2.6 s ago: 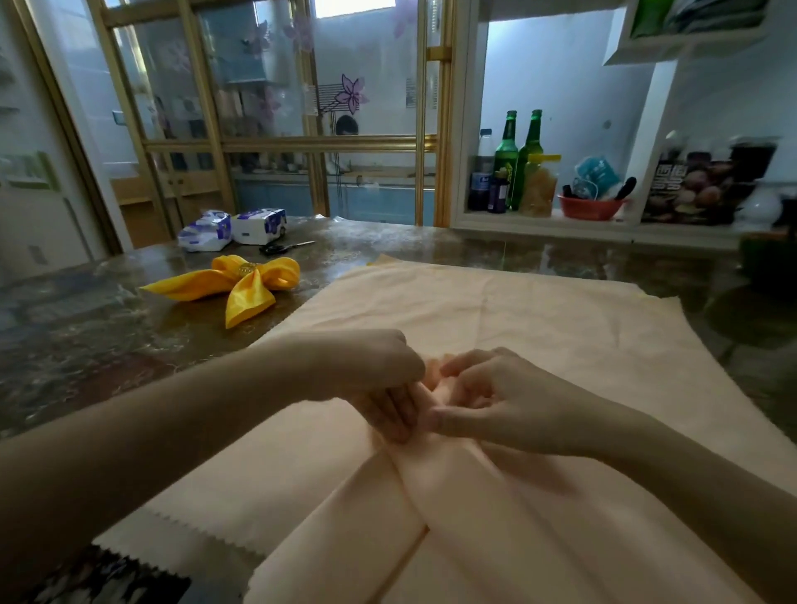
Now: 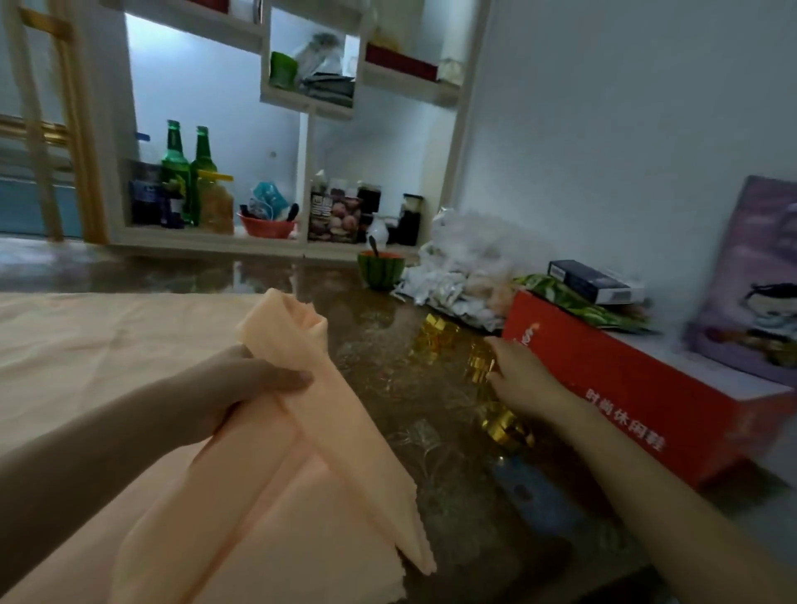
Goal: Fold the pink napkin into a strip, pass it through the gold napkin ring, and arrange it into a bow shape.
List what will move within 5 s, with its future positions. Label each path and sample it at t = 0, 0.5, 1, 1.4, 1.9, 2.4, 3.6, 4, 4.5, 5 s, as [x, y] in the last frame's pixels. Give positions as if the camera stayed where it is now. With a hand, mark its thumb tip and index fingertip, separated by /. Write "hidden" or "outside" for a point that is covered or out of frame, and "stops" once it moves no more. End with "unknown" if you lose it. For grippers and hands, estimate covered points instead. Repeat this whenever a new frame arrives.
pink cloth napkin: hidden hidden [42, 447] [49, 439] [45, 443] [47, 446] [23, 445] [45, 434] [76, 424] [58, 437]
gold napkin ring: [482, 361] [381, 348] [182, 414] [204, 427] [224, 385] [254, 404] [120, 422] [93, 412] [75, 400] [34, 408]
right hand: [487, 370]/[483, 337] [376, 361]/[371, 343] [162, 406]/[166, 421] [206, 415]/[187, 419] [226, 390]/[230, 413] [262, 395]/[248, 393] [125, 422]/[127, 425] [128, 413]/[145, 418] [166, 411]/[141, 387] [63, 402]/[31, 408]

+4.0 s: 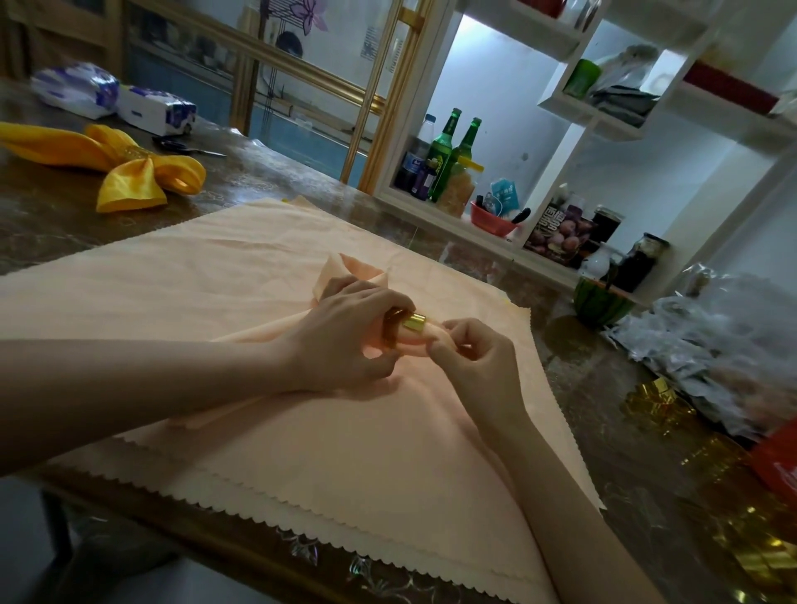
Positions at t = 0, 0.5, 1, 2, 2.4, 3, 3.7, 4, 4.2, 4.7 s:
pink cloth napkin: [374, 326] [385, 329] [371, 332] [348, 316] [353, 344] [353, 343] [372, 338] [363, 327] [361, 335] [366, 311]
gold napkin ring: [403, 326] [390, 311] [366, 304] [391, 301] [383, 324] [375, 313] [393, 293] [367, 299] [363, 307] [351, 288]
left hand: [401, 359]/[408, 316] [376, 334]/[396, 296] [365, 316]/[390, 278] [377, 284]/[376, 283] [367, 306]/[370, 306] [378, 335]/[394, 292] [401, 321]/[417, 272] [378, 338]/[391, 292] [374, 346]/[386, 299] [365, 324]/[382, 265]
right hand: [423, 339]/[433, 349] [442, 351]/[434, 323] [380, 308]/[359, 302] [397, 296]/[390, 293] [385, 324]/[369, 320] [375, 315]/[374, 327] [383, 292]/[382, 316] [379, 306]/[379, 307] [373, 314]/[372, 313] [402, 293]/[400, 302]

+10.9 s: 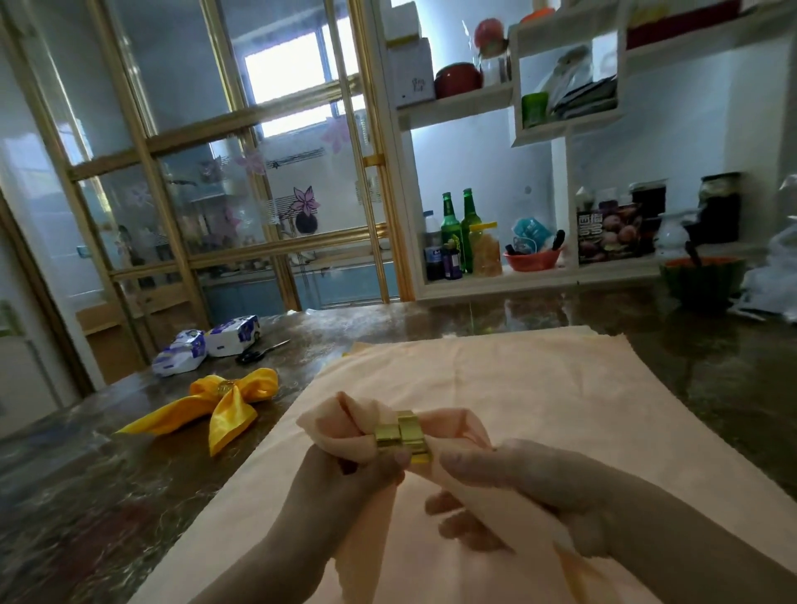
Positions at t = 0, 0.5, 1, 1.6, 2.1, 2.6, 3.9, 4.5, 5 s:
pink cloth napkin: [398, 448] [405, 457] [438, 454] [413, 431] [420, 444] [373, 455] [196, 424] stops
gold napkin ring: hidden [408, 450] [451, 431] [433, 417] [429, 437] [381, 447] [183, 411] stops
right hand: [423, 447]/[419, 477] [400, 435]/[406, 442] [445, 433]/[439, 429] [433, 433]/[426, 437] [458, 390]/[436, 409] [420, 479]/[425, 477] [292, 455]/[292, 441] [708, 469]/[682, 459] [715, 468]/[686, 459]

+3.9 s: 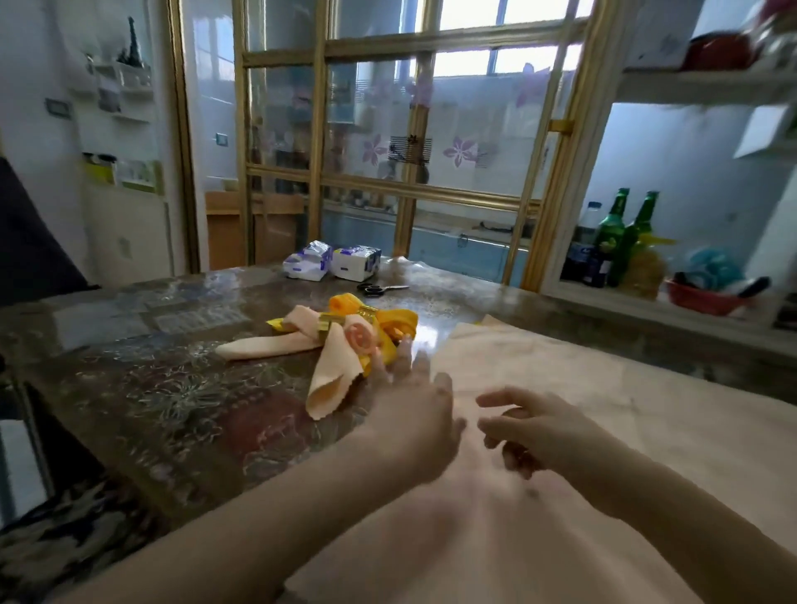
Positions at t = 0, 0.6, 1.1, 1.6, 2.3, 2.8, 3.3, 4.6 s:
pink cloth napkin: [573, 436] [573, 436] [573, 436] [541, 483] outside [596, 477] [578, 461] [583, 496]
left hand: [474, 413]/[452, 367] outside unknown
right hand: [484, 429]/[479, 410] outside outside outside unknown

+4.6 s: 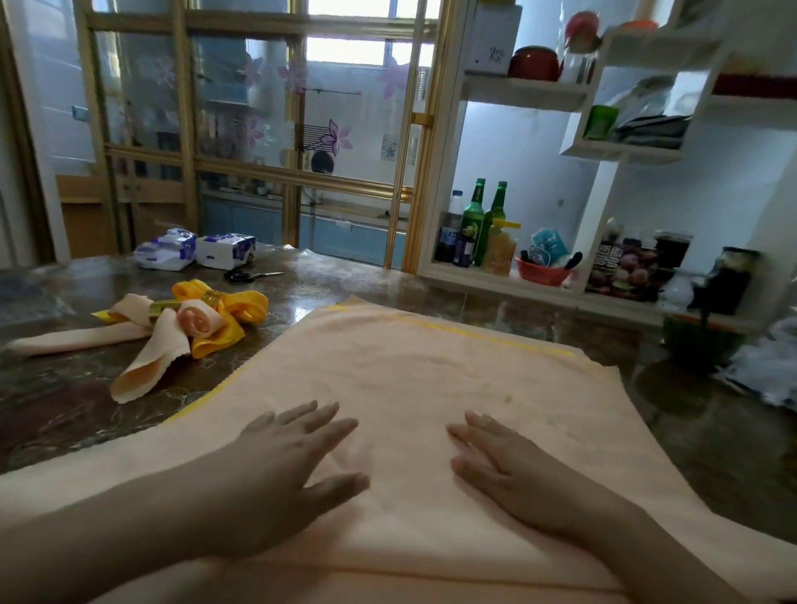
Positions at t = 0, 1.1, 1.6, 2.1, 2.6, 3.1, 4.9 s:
pink cloth napkin: [405, 436] [416, 424] [425, 424] [397, 431] [398, 429] [402, 425] [388, 419]
left hand: [367, 471]/[369, 408] [472, 511]/[454, 436] [501, 552]/[452, 438] [427, 477]/[414, 414] [127, 482]/[112, 433] [207, 360]/[190, 341] [402, 348]/[401, 346]
right hand: [449, 454]/[441, 415] [459, 434]/[459, 398] [618, 532]/[579, 462] [448, 457]/[425, 420] [410, 472]/[409, 433] [422, 425]/[418, 405] [449, 369]/[458, 378]

